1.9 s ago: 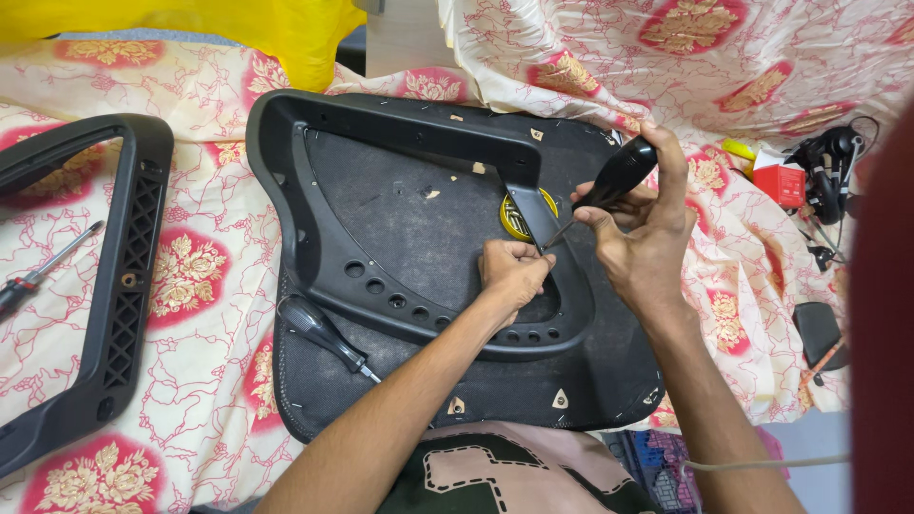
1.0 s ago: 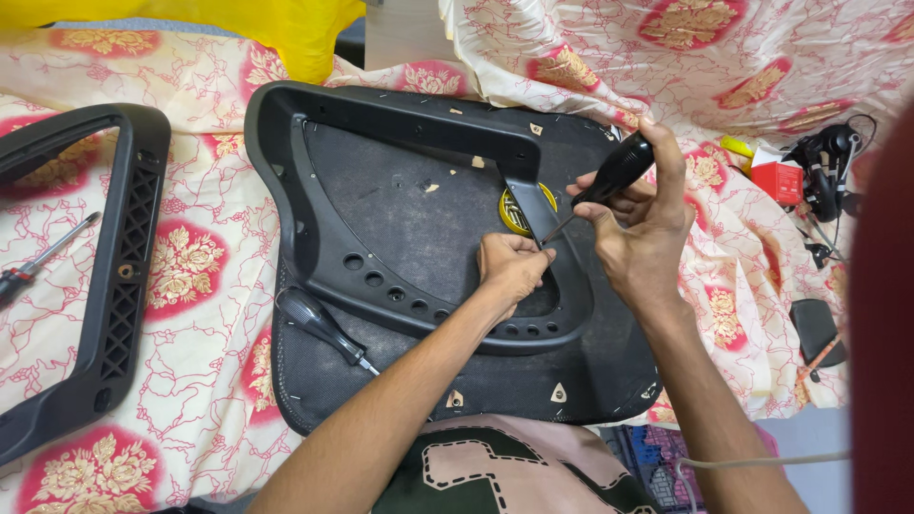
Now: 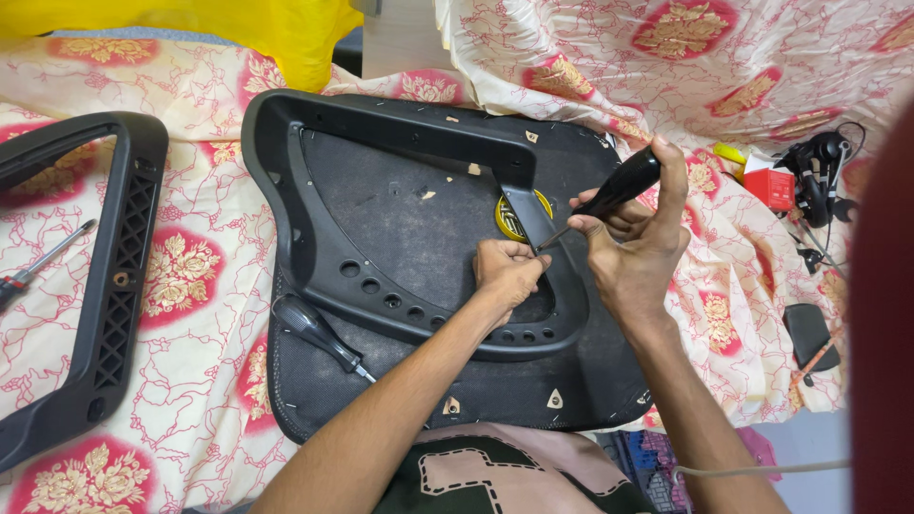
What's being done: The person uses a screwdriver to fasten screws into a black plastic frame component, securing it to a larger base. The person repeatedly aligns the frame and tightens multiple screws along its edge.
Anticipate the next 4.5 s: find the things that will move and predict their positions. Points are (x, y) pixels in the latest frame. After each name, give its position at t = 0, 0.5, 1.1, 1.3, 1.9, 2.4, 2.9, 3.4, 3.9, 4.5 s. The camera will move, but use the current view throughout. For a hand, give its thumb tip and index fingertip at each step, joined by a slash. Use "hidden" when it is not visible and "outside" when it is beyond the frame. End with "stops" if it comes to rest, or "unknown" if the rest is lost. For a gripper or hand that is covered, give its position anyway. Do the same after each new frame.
black plastic armrest frame with round holes: (346, 257) (347, 256) (350, 259) (347, 257) (344, 260) (349, 260) (348, 260) (347, 260) (343, 259) (325, 248)
black-handled screwdriver: (607, 194) (603, 198) (602, 193) (593, 196) (599, 197) (600, 201) (705, 243) (639, 329) (615, 321) (642, 308)
left hand: (549, 259)/(543, 269) (551, 261)/(542, 270) (552, 261)/(543, 273) (552, 260)/(544, 270) (552, 260)/(544, 270) (553, 261)/(545, 272) (545, 253)/(540, 271) (539, 251)/(540, 264) (534, 232)/(533, 233) (497, 184)/(487, 186)
right hand: (578, 211)/(664, 147) (575, 220)/(645, 152) (583, 214)/(633, 143) (578, 219)/(627, 149) (587, 222)/(637, 147) (560, 218)/(649, 151) (683, 237)/(784, 195) (598, 294)/(597, 301) (571, 285)/(589, 302) (606, 282)/(606, 286)

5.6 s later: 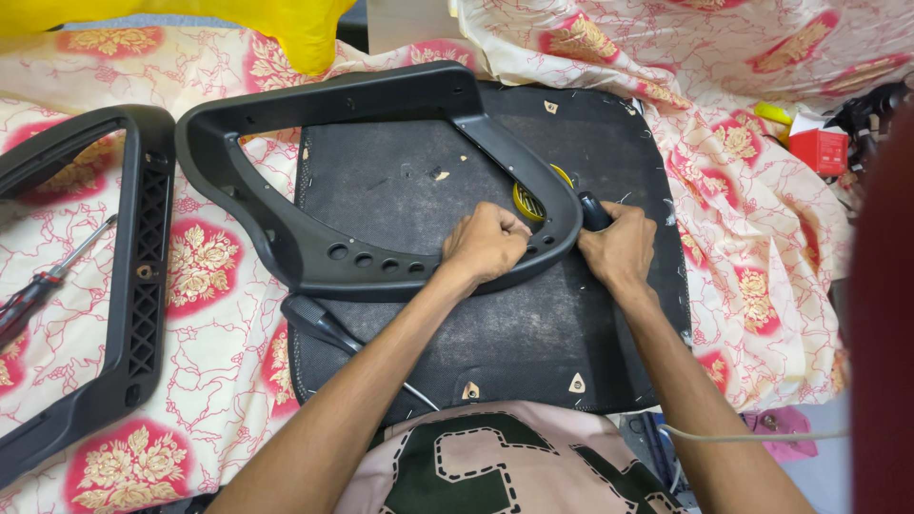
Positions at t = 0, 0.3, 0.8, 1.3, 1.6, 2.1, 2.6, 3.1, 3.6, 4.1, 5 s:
black-handled screwdriver: (604, 228) (604, 228) (645, 240) (590, 213) (584, 212) (575, 201) (583, 211) (584, 210) (603, 232) (614, 270) (591, 274)
left hand: (519, 239)/(527, 242) (546, 240)/(539, 246) (542, 244)/(527, 252) (535, 238)/(530, 241) (538, 232)/(535, 239) (529, 237)/(528, 237) (527, 237)/(530, 235) (529, 234)/(535, 226) (540, 229)/(533, 227) (510, 240)/(500, 248) (512, 217)/(511, 221)
right hand: (564, 218)/(588, 212) (562, 220)/(589, 220) (601, 212)/(607, 216) (547, 223)/(555, 211) (545, 227)/(548, 215) (538, 216)/(552, 207) (535, 217)/(555, 191) (534, 216)/(559, 201) (559, 204)/(569, 198) (571, 218)/(576, 235) (576, 218)/(588, 234)

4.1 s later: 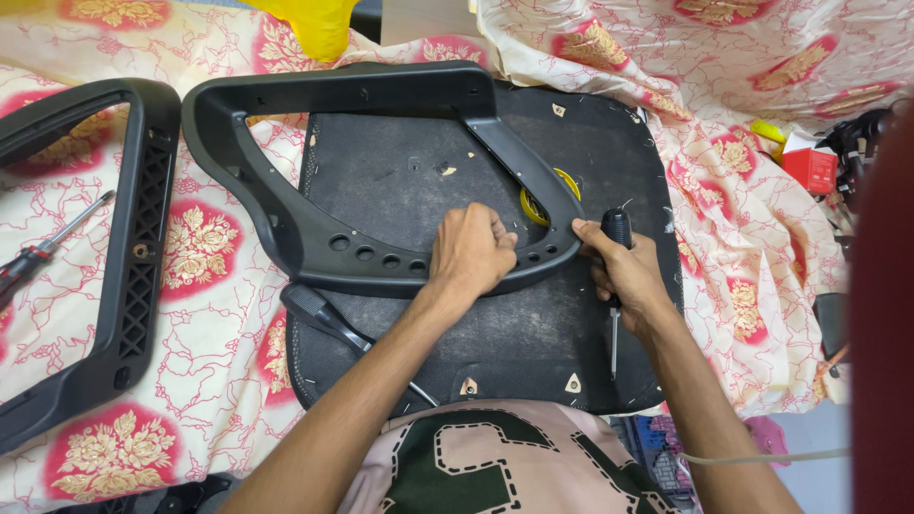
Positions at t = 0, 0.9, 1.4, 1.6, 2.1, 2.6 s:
black-handled screwdriver: (615, 278) (592, 281) (592, 281) (589, 284) stops
left hand: (514, 243)/(503, 250) (516, 220)/(514, 224) (548, 231)/(544, 236) (550, 232)/(544, 232) stops

